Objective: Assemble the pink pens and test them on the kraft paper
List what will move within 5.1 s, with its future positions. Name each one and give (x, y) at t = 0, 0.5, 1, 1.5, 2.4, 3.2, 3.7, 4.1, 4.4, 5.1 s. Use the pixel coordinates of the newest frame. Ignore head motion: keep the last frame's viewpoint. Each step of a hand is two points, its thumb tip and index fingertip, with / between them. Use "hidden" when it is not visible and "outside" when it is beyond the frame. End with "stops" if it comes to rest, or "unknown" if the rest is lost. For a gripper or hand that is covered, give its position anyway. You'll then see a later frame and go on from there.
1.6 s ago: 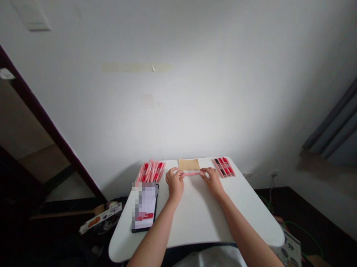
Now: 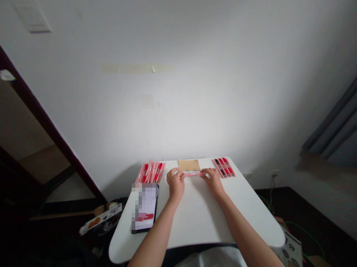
pink pen: (192, 174) (193, 174) (193, 176) (193, 175) (193, 174) (195, 174) (197, 173) (206, 176) (209, 177) (210, 177)
left hand: (183, 175)/(184, 175) (183, 175)/(185, 175) (183, 175)/(185, 175) (185, 176)/(185, 176) (184, 175)/(185, 175) (186, 174)/(185, 173) (186, 174)/(186, 174) (193, 180)/(190, 174) (194, 185)/(192, 177) (194, 186)/(193, 178)
right hand: (201, 174)/(200, 173) (201, 174)/(200, 171) (200, 174)/(198, 174) (202, 173)/(200, 172) (201, 174)/(201, 172) (202, 173)/(201, 171) (203, 171)/(204, 172) (214, 165)/(210, 166) (222, 164)/(216, 171) (220, 165)/(218, 172)

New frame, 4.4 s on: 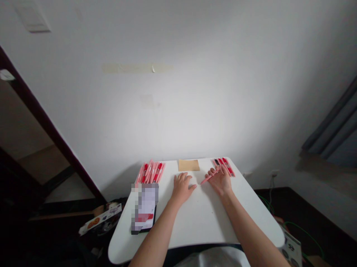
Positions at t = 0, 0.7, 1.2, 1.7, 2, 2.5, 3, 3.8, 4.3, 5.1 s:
pink pen: (209, 177) (210, 177) (211, 177) (211, 176) (211, 175) (212, 174) (210, 170) (206, 173) stops
kraft paper sheet: (189, 165) (189, 165) (189, 165) (189, 165) (189, 165) (190, 167) (193, 169) (195, 172) (195, 173) (199, 177)
left hand: (194, 185)/(192, 178) (194, 186)/(193, 178) (194, 185)/(192, 178) (194, 185)/(192, 178) (190, 181)/(188, 175) (190, 180)/(187, 172) (191, 181)/(189, 175) (195, 185)/(196, 181) (189, 181)/(189, 177) (193, 184)/(191, 178)
right hand: (222, 164)/(216, 172) (221, 165)/(218, 173) (219, 166)/(220, 172) (222, 164)/(217, 168) (219, 163)/(214, 164) (219, 164)/(216, 163) (216, 165)/(213, 167) (201, 173)/(201, 172) (200, 174)/(202, 175) (199, 175)/(199, 177)

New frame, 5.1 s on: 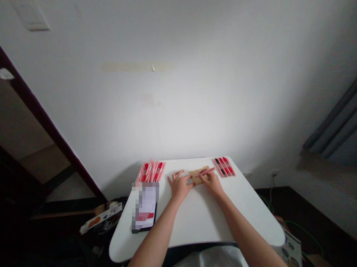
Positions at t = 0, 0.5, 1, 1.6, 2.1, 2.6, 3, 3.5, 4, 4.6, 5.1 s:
pink pen: (206, 172) (205, 173) (205, 173) (206, 172) (206, 172) (207, 172) (207, 171) (218, 167) (215, 172) (215, 172) (213, 169)
right hand: (199, 175)/(199, 176) (198, 177)/(198, 178) (198, 177)/(198, 179) (199, 176)/(198, 178) (199, 176)/(199, 178) (200, 175)/(199, 177) (201, 175)/(200, 177) (211, 167)/(206, 169) (225, 163)/(215, 170) (226, 162)/(219, 173) (217, 163)/(209, 162)

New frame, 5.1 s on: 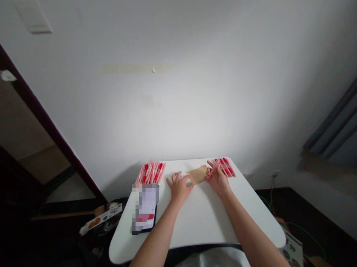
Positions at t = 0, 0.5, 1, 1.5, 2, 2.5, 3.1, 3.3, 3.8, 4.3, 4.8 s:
pink pen: (214, 170) (212, 167) (210, 166) (215, 165) stops
kraft paper sheet: (197, 175) (190, 169) stops
left hand: (193, 183)/(190, 177) (182, 177)/(182, 171) (190, 176)/(189, 169) (202, 179)/(202, 172) (210, 173)/(211, 167) (212, 169)/(213, 165) (213, 169)/(214, 165) (214, 170)/(214, 165) (214, 170)/(215, 165) (214, 170)/(215, 165) (209, 168)/(210, 163)
right hand: (217, 163)/(209, 163) (211, 168)/(210, 163) (209, 168)/(208, 165) (217, 170)/(214, 164) (219, 170)/(216, 168) (218, 171)/(216, 170) (218, 173)/(217, 170) (219, 173)/(218, 171) (220, 173)/(218, 170) (221, 172)/(220, 171) (217, 173)/(215, 170)

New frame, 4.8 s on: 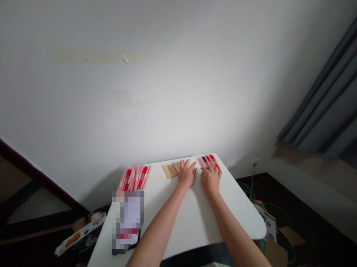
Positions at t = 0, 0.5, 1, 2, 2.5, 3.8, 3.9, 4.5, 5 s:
pink pen: hidden hidden hidden hidden (151, 174) (162, 172) (166, 171) (179, 175) (182, 173)
left hand: (196, 169)/(196, 162) (178, 172)/(177, 167) (164, 173)/(159, 167) (164, 174)/(159, 170) (165, 175)/(160, 169) (163, 174)/(165, 170) (166, 174)/(168, 170) (177, 177)/(181, 174) (175, 178)/(176, 174)
right hand: (204, 172)/(202, 169) (192, 175)/(189, 171) (182, 177)/(179, 173) (186, 176)/(182, 175) (188, 176)/(183, 175) (189, 176)/(186, 171) (189, 176)/(186, 171) (186, 174)/(186, 169) (193, 170)/(191, 170)

